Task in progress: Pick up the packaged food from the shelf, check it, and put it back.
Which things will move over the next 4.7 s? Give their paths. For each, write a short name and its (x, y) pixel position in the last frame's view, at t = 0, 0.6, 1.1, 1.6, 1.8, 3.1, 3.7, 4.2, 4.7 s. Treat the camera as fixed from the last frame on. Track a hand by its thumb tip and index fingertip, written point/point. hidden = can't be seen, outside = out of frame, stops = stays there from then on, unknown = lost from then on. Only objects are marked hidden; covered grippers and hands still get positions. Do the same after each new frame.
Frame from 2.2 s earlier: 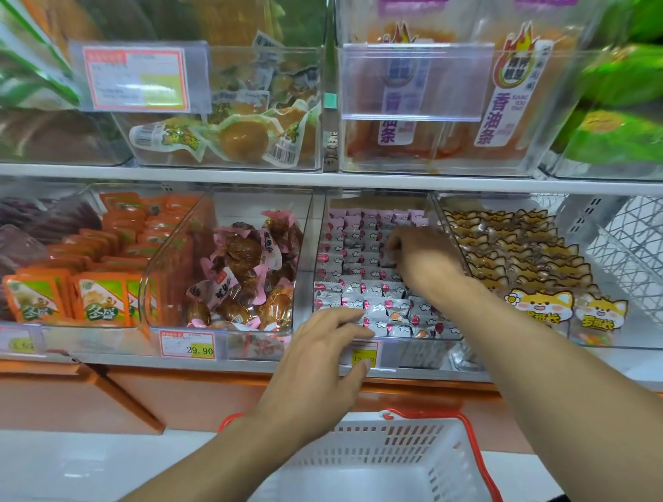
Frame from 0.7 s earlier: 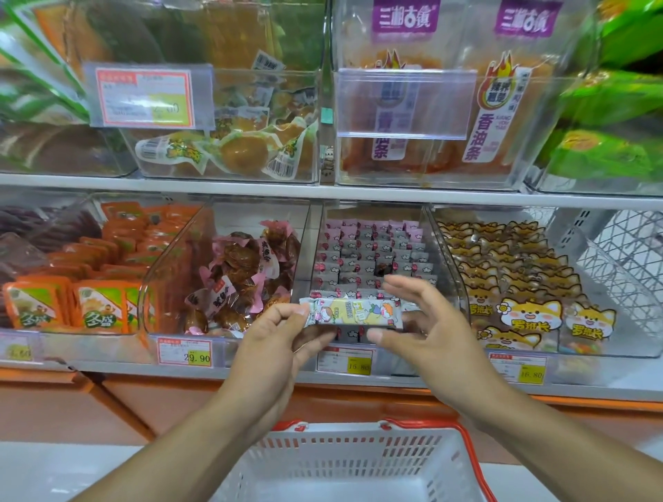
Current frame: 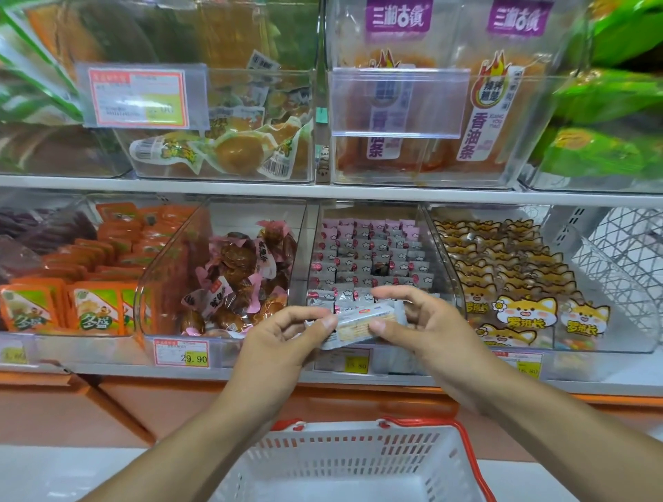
small cartoon-printed snack bar packet: (358, 324) (345, 324) (352, 310) (379, 278) (402, 245) hidden hidden hidden hidden
small cartoon-printed snack bar packet: hidden hidden hidden hidden hidden (425, 236) (367, 300) (363, 304) (358, 320)
left hand: (334, 318)/(334, 311) (317, 301)/(327, 319) (317, 316)/(327, 311) (327, 321)/(330, 304) (364, 360)/(369, 322) (352, 334)/(353, 315) (312, 307)/(323, 316) (309, 304)/(322, 311) (339, 330)/(339, 307)
right hand: (372, 323)/(368, 291) (371, 335)/(361, 299) (390, 310)/(379, 302) (415, 282)/(409, 272) (426, 242)/(422, 235) (457, 221)/(458, 226) (410, 298)/(414, 304) (389, 322)/(398, 273) (386, 308)/(378, 302)

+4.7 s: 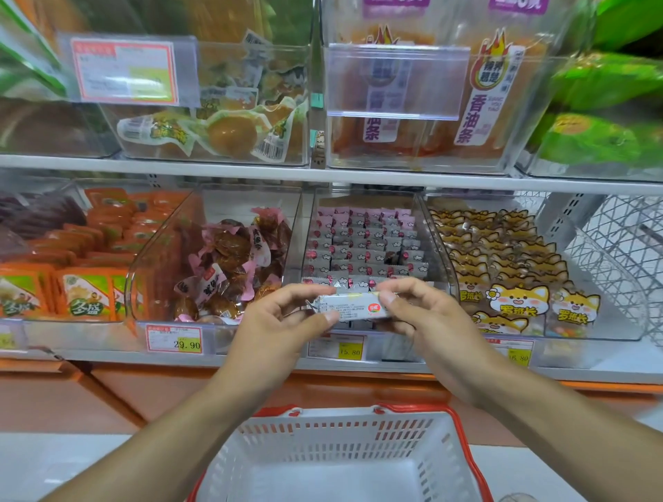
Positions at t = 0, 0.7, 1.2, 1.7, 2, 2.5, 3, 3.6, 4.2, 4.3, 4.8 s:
small cartoon-printed snack bar packet: (352, 306) (354, 296) (358, 295) (353, 286) (353, 286) (353, 284) (333, 336) (402, 242) (397, 250) hidden hidden
left hand: (333, 317)/(333, 293) (335, 315)/(320, 279) (331, 308)/(325, 288) (306, 293)/(307, 289) (307, 290)/(315, 286) (305, 300)/(303, 292) (299, 306)/(316, 288) (370, 361)/(376, 316) (371, 363)/(377, 325) stops
right hand: (380, 294)/(372, 289) (369, 300)/(370, 284) (394, 272)/(379, 283) (398, 278)/(390, 280) (397, 284)/(391, 282) (390, 280)/(396, 277) (360, 363)/(362, 369) (416, 241)/(416, 242) (416, 255)/(398, 251) (425, 259)/(415, 256) (429, 239)/(421, 229)

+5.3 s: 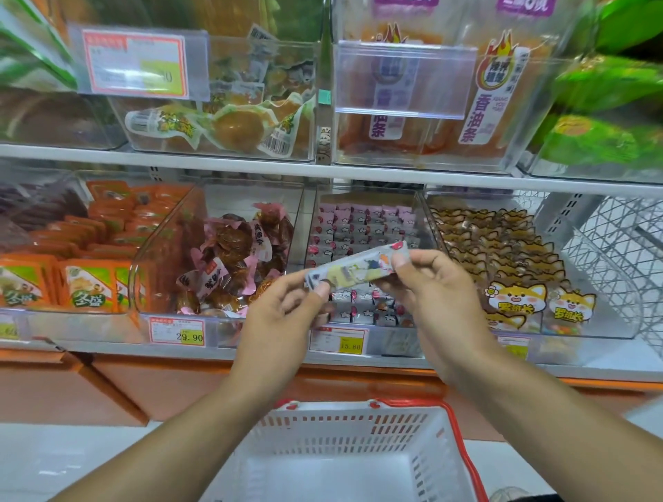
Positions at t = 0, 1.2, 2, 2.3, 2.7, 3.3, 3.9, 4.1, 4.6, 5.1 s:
small cartoon-printed snack bar packet: (357, 268) (352, 292) (349, 301) (357, 301) (353, 280) (348, 281) (424, 245) hidden hidden hidden
left hand: (325, 286)/(324, 274) (305, 303)/(311, 270) (324, 288)/(327, 281) (347, 326)/(338, 285) (322, 284)/(335, 274) (308, 283)/(307, 293) (364, 339)/(374, 308) (366, 340)/(375, 302) (356, 332)/(373, 316) (350, 318)/(356, 296)
right hand: (396, 256)/(393, 257) (357, 307)/(357, 279) (354, 303)/(356, 280) (370, 270)/(363, 288) (386, 269)/(375, 270) (383, 267)/(373, 268) (419, 250)/(419, 236) (432, 248)/(415, 236) (425, 243)/(413, 233) (463, 221)/(460, 220)

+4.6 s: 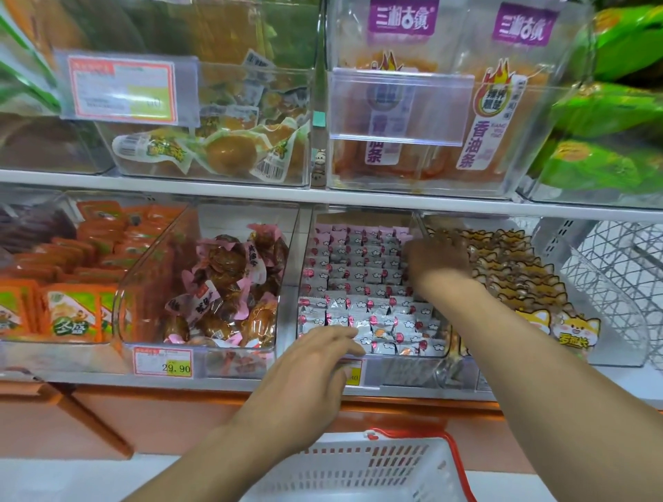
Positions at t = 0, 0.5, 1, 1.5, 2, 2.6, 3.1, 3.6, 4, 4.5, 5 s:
small cartoon-printed snack bar packet: hidden (424, 254) (355, 307) (340, 312) (340, 316) (348, 326) (354, 327) (345, 318) (350, 324) (353, 309) (401, 277)
left hand: (353, 363)/(371, 344) (347, 349)/(353, 325) (312, 307)/(333, 304) (293, 308)/(305, 303) (291, 313)/(299, 312) (327, 332)/(326, 310) (323, 315)/(331, 321) (304, 304)/(307, 315) (308, 304)/(324, 310) (312, 312)/(327, 305) (351, 347)/(357, 315)
right hand: (423, 265)/(411, 254) (462, 245)/(459, 244) (394, 300)/(390, 297) (388, 312)/(376, 308) (388, 302)/(375, 308) (384, 303)/(377, 314) (377, 326)/(372, 298) (392, 306)/(384, 295) (368, 342)/(360, 307) (391, 307)/(381, 299) (441, 261)/(431, 260)

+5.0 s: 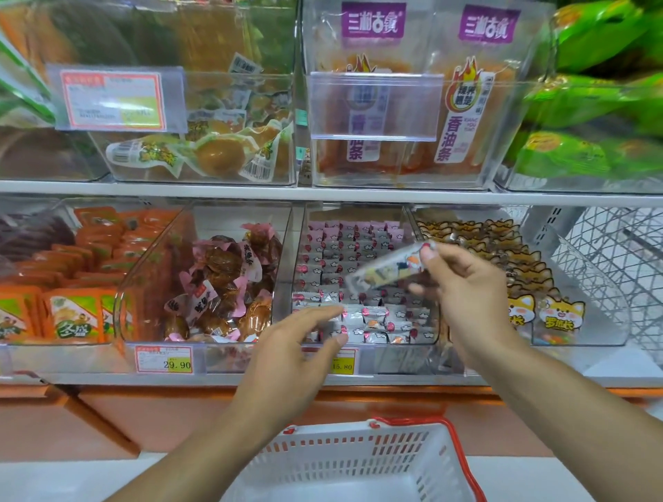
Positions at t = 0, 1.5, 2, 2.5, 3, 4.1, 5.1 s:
small cartoon-printed snack bar packet: hidden hidden (407, 240) (356, 296) (338, 301) (334, 303) (336, 314)
left hand: (343, 336)/(348, 306) (366, 368)/(368, 324) (360, 360)/(366, 322) (323, 304)/(328, 295) (291, 300)/(305, 304) (301, 303)/(301, 293) (288, 303)/(299, 306)
right hand: (426, 251)/(416, 251) (415, 264)/(396, 242) (429, 228)/(427, 219) (398, 282)/(392, 284) (382, 293)/(378, 275) (358, 316)/(361, 286) (350, 330)/(346, 293)

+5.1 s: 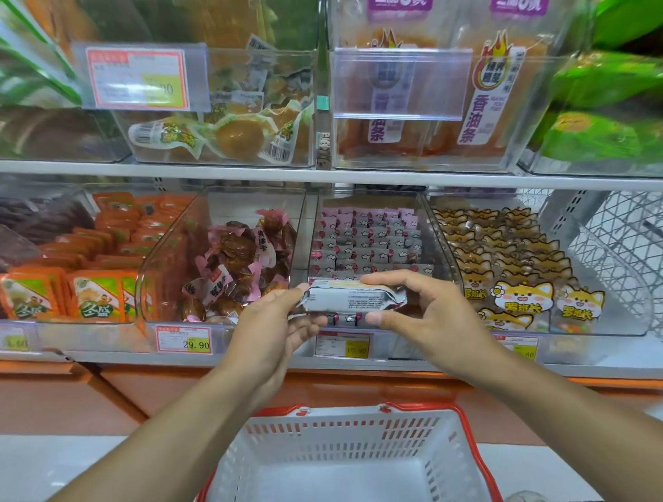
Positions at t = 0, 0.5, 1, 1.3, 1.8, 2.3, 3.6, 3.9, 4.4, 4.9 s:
small cartoon-printed snack bar packet: (352, 298) (371, 279) (426, 229) (422, 230) hidden hidden hidden hidden hidden hidden
left hand: (305, 287)/(315, 290) (335, 287)/(336, 288) (381, 320)/(380, 299) (378, 330)/(378, 297) (383, 335)/(379, 299) (382, 339)/(381, 301) (307, 297)/(312, 290) (304, 291)/(316, 296) (304, 299)/(317, 289) (309, 293)/(320, 304)
right hand: (367, 314)/(363, 277) (384, 284)/(381, 264) (428, 238)/(424, 216) (429, 244)/(420, 214) (438, 252)/(429, 242) (411, 238)/(403, 224) (376, 306)/(385, 282) (366, 319)/(371, 289) (376, 303)/(374, 284) (391, 284)/(375, 287)

